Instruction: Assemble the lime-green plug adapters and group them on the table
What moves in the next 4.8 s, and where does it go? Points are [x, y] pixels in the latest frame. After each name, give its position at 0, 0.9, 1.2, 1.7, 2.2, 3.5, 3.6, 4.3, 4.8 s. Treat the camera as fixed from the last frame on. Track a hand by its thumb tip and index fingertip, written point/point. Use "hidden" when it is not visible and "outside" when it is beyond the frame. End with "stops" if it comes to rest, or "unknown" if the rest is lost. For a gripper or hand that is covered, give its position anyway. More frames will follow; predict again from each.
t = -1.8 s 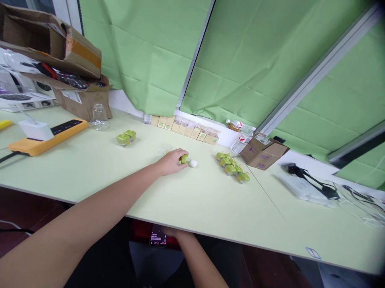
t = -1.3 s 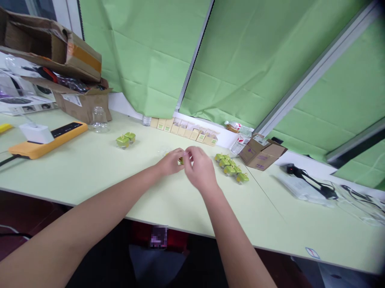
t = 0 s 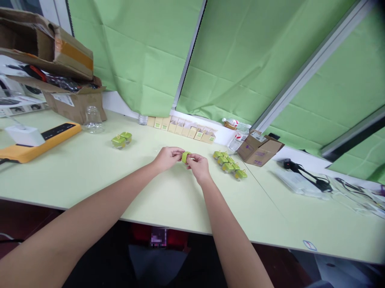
lime-green adapter shell: [185, 158] [182, 157] [178, 153] [180, 156] [178, 157] [179, 159] [180, 158] stops
left hand: [183, 156]/[185, 152] [187, 164]/[191, 154] [185, 159]/[184, 150] [184, 163]/[186, 153] [180, 164]/[183, 154] [181, 164]/[186, 156] [181, 163]/[186, 155] [183, 161]/[184, 153] [184, 161]/[185, 154]
right hand: [185, 158]/[185, 157] [185, 156]/[186, 157] [194, 152]/[193, 154] [191, 155]/[192, 153] [187, 155]/[190, 155] [185, 154]/[184, 157] [187, 153]/[186, 156] [198, 145]/[197, 148] [204, 152]/[203, 152]

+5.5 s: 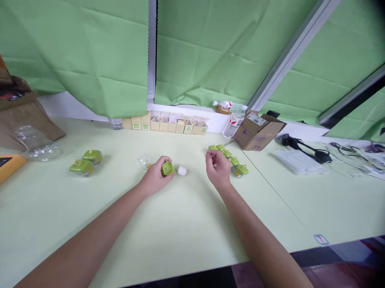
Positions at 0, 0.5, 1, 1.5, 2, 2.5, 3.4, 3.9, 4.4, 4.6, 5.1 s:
lime-green adapter shell: [167, 168] [167, 168] [167, 167] [169, 174] [170, 169] [172, 174] [171, 171] [171, 172] [170, 173] [172, 171] [172, 175]
left hand: [172, 174]/[171, 164] [171, 175]/[171, 165] [172, 174]/[172, 164] [176, 178]/[177, 171] [178, 175]/[176, 161] [174, 173]/[179, 164] [176, 175]/[178, 166] [176, 176]/[180, 164] [179, 181]/[178, 166] [177, 181]/[179, 168] [172, 176]/[174, 166]
right hand: [209, 155]/[207, 155] [199, 161]/[198, 160] [174, 165]/[173, 163] [175, 170]/[174, 169] [179, 166]/[178, 162] [176, 172]/[172, 174] [173, 169]/[176, 162] [173, 176]/[172, 170] [172, 174]/[174, 173] [173, 171]/[177, 170] [172, 174]/[174, 172]

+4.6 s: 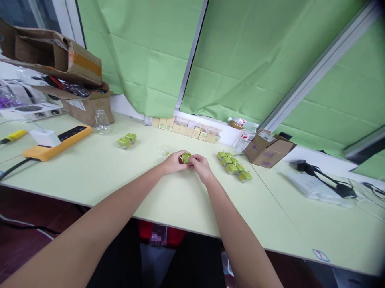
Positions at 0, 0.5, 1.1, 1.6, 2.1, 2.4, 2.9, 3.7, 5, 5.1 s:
left hand: [189, 165]/[192, 157] [186, 160]/[188, 155] [184, 160]/[186, 157] [186, 158]/[186, 157] [188, 157]/[187, 157] [187, 158]/[187, 158] [187, 159]/[187, 158] [183, 151]/[181, 152] stops
right hand: [187, 157]/[190, 158] [187, 156]/[188, 158] [185, 158]/[188, 158] [186, 156]/[189, 156] [187, 156]/[189, 154] [186, 156]/[188, 156] [185, 157]/[188, 158] [196, 164]/[192, 159] [192, 156]/[194, 152] [192, 155]/[195, 152]

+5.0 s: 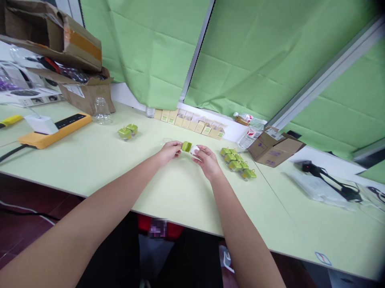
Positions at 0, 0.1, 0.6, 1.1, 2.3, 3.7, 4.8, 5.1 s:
right hand: [195, 150]/[198, 147] [196, 150]/[199, 147] [191, 152]/[196, 150] [190, 152]/[193, 149] [189, 151]/[192, 150] stops

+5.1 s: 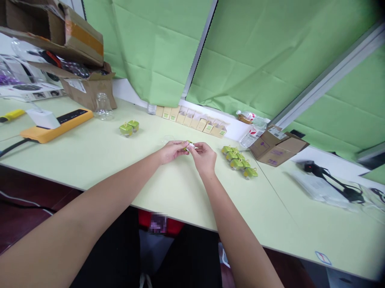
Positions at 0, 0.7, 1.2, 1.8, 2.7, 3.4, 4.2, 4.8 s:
lime-green adapter shell: [187, 146] [186, 144] [186, 145] [187, 151] [187, 151] [186, 155] stops
small white adapter insert: [191, 147] [189, 145] [189, 145] [189, 153] [188, 157] hidden hidden hidden
left hand: [189, 143]/[191, 145] [186, 138]/[189, 143] [188, 139]/[191, 145] [194, 147]/[190, 151] [193, 156]/[191, 152] [194, 163]/[191, 161] stops
right hand: [189, 146]/[193, 146] [193, 148]/[194, 147] [193, 150]/[195, 149] [192, 150]/[193, 151] [194, 154]/[195, 152] [189, 157]/[191, 156] stops

